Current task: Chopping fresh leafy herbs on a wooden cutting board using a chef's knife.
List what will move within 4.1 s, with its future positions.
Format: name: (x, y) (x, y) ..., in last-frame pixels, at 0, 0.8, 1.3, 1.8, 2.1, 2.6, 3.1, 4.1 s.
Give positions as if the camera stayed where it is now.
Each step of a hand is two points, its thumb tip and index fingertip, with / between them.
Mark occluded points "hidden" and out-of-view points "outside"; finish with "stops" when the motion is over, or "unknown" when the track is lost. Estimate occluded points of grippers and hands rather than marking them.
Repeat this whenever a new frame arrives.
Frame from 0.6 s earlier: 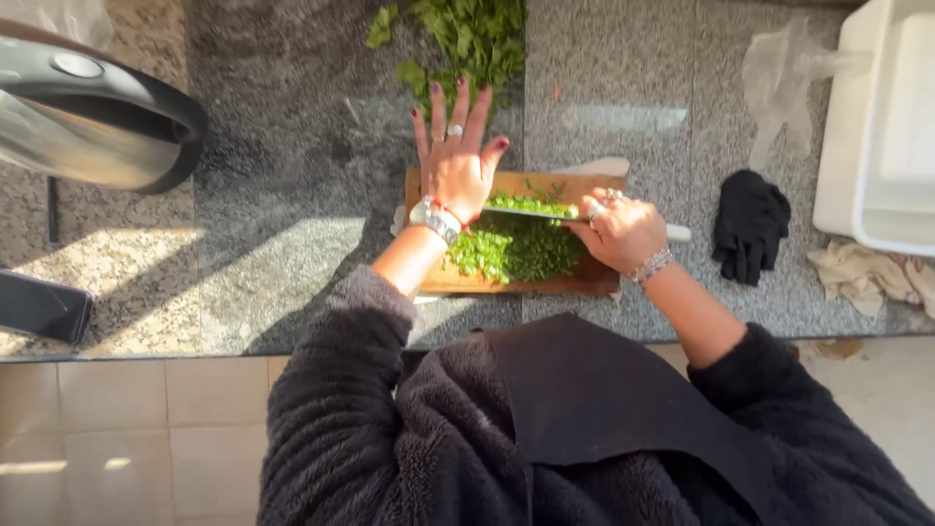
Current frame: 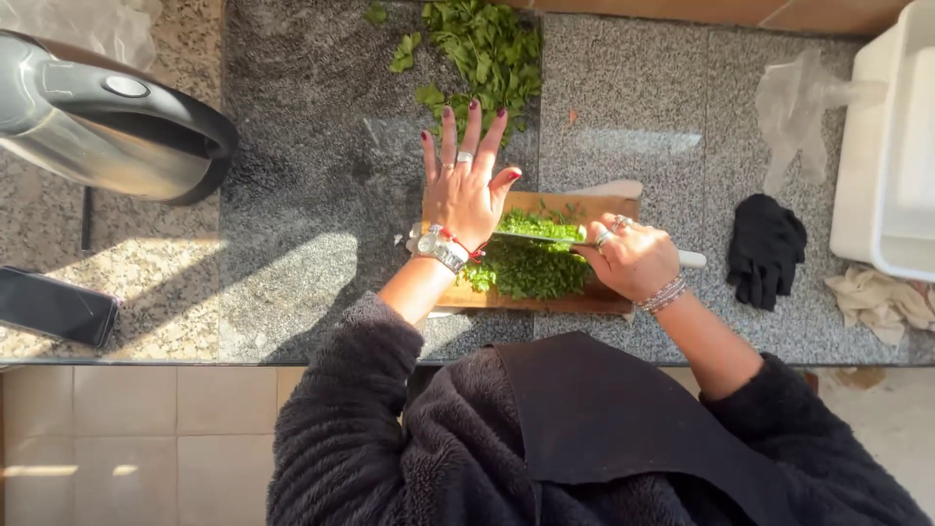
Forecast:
white-handled chef's knife: (573, 244) (570, 258) (590, 234) (582, 223) (569, 233) (572, 248) (582, 252) (579, 239)
left hand: (520, 170)/(499, 113) (472, 202)/(453, 138) (539, 240)/(510, 196) (573, 281)/(581, 252) (505, 208)/(517, 177) (540, 193)/(525, 133) (552, 202)/(537, 132) (553, 182)/(539, 122)
right hand: (575, 249)/(594, 234) (578, 263)/(600, 255) (599, 252)/(623, 252) (587, 232)/(608, 227) (568, 236)/(588, 225) (571, 252)/(590, 247) (582, 255)/(603, 253) (582, 246)/(601, 240)

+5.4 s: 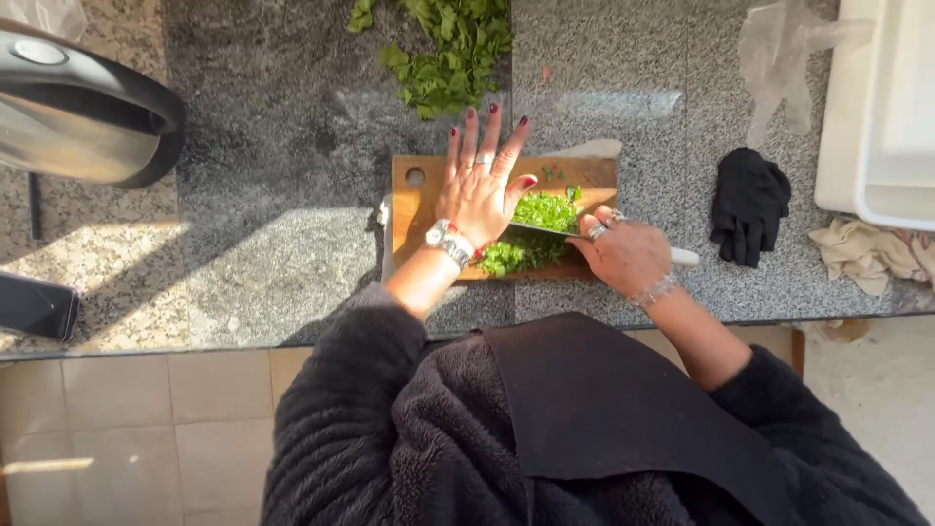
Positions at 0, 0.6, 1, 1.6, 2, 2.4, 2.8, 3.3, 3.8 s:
white-handled chef's knife: (570, 235) (566, 217) (571, 213) (569, 222) (572, 249) (554, 293) (564, 254) (574, 231) (568, 224)
left hand: (533, 178)/(524, 121) (531, 158)/(515, 108) (535, 149)/(524, 95) (530, 163)/(512, 100) (532, 184)/(515, 120) (511, 240)/(494, 184) (516, 193)/(501, 140) (534, 170)/(521, 103) (531, 162)/(513, 102)
right hand: (570, 241)/(592, 233) (568, 223)/(590, 213) (571, 219)/(589, 204) (567, 230)/(588, 224) (570, 254)/(598, 252) (551, 298)/(576, 290) (561, 263)/(586, 253) (576, 239)/(596, 227) (569, 232)/(590, 224)

